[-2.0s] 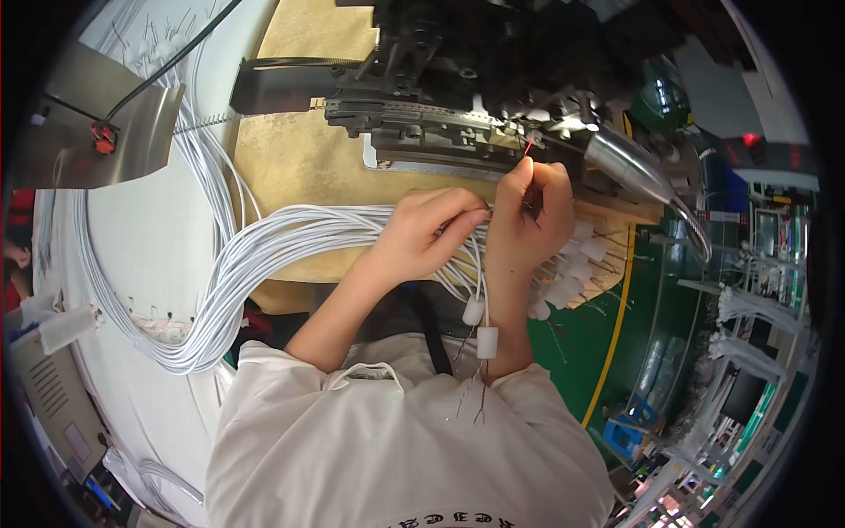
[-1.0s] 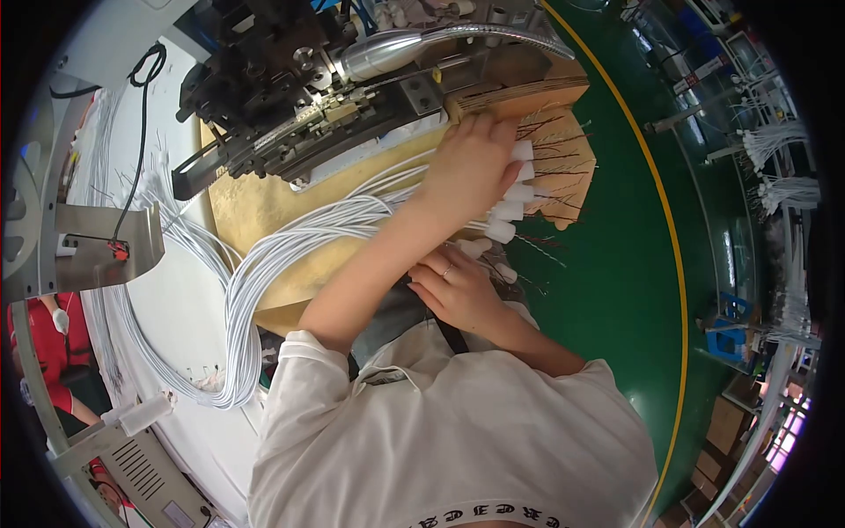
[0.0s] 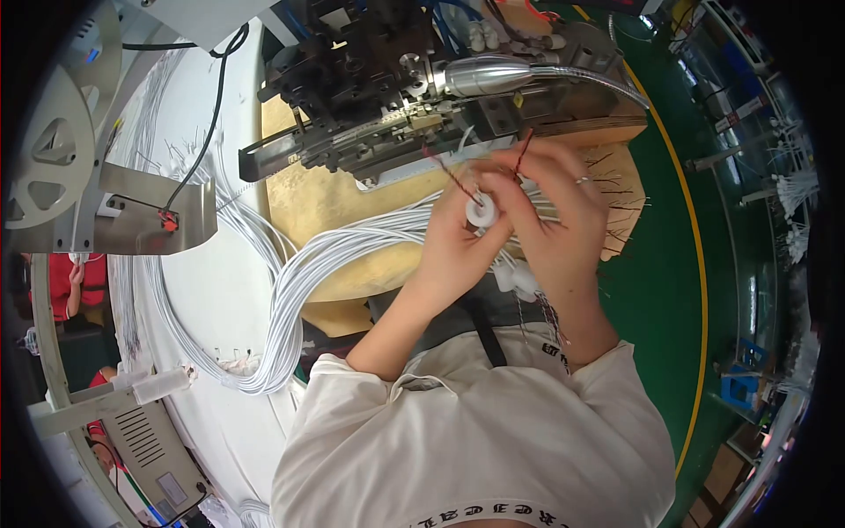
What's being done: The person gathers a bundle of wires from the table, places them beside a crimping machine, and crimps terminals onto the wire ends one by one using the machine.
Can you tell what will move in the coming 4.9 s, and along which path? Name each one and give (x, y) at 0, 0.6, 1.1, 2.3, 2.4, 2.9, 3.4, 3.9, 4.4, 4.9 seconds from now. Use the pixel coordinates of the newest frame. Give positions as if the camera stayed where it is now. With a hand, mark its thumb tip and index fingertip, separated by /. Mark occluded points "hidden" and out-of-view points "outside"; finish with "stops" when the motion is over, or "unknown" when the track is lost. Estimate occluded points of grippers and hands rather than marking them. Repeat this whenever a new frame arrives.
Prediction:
white cable with cylindrical cap and thin leads: (519, 176) (446, 197) (446, 197) (453, 172) (451, 170) (446, 159) (455, 171) (443, 169) (439, 174) (433, 177)
white cable with cylindrical cap and thin leads: (481, 210) (369, 187) (375, 182) (431, 213) (426, 209) (376, 199) (378, 203) stops
left hand: (513, 211)/(500, 201) (403, 164)/(413, 131) (419, 166)/(428, 140) (429, 187)/(444, 151) (430, 185)/(439, 147) (421, 178)/(421, 169) (422, 193)/(421, 184) (419, 195)/(419, 186) stops
right hand: (510, 175)/(512, 157) (449, 177)/(438, 210) (459, 181)/(452, 217) (452, 165)/(449, 163) (449, 162)/(446, 161) (440, 126)/(437, 139) (432, 124)/(430, 141) (432, 128)/(437, 137) (435, 125)/(444, 143) (425, 128)/(435, 145)

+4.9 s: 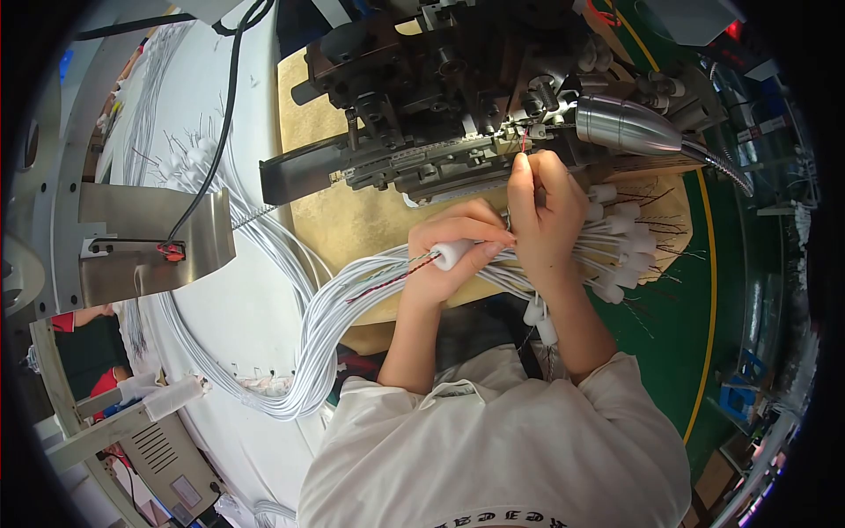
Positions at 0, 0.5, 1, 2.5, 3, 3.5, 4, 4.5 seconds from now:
white cable with cylindrical cap and thin leads: (515, 216) (513, 215) (571, 329) (553, 318) stops
white cable with cylindrical cap and thin leads: (450, 253) (442, 244) (457, 237) (531, 281) (540, 275) (525, 232) (536, 222) (535, 219)
left hand: (502, 248)/(508, 240) (467, 247)/(492, 202) (491, 221)/(510, 230) (490, 191)/(495, 157) (488, 184)/(487, 171) (489, 194)/(503, 171) (502, 216)/(501, 215) (506, 229)/(509, 222)
right hand: (517, 160)/(528, 183) (520, 159)/(530, 183) (627, 307)/(569, 333) (514, 214)/(498, 217) (520, 212)/(507, 211) (518, 193)/(519, 188) (533, 165)/(532, 169) (530, 161)/(525, 166)

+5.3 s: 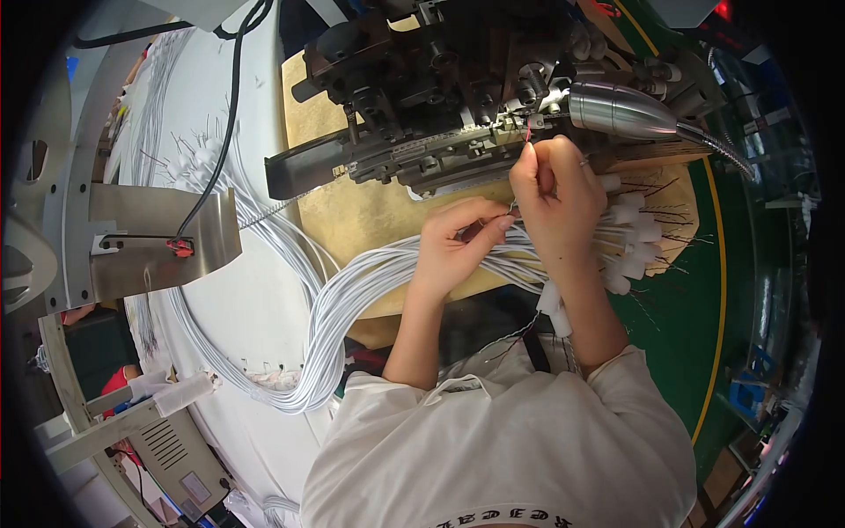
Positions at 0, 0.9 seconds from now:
white cable with cylindrical cap and thin leads: (519, 210) (553, 248)
left hand: (506, 222)/(509, 215) (460, 228)/(500, 225)
right hand: (525, 149)/(540, 168) (551, 199)/(558, 204)

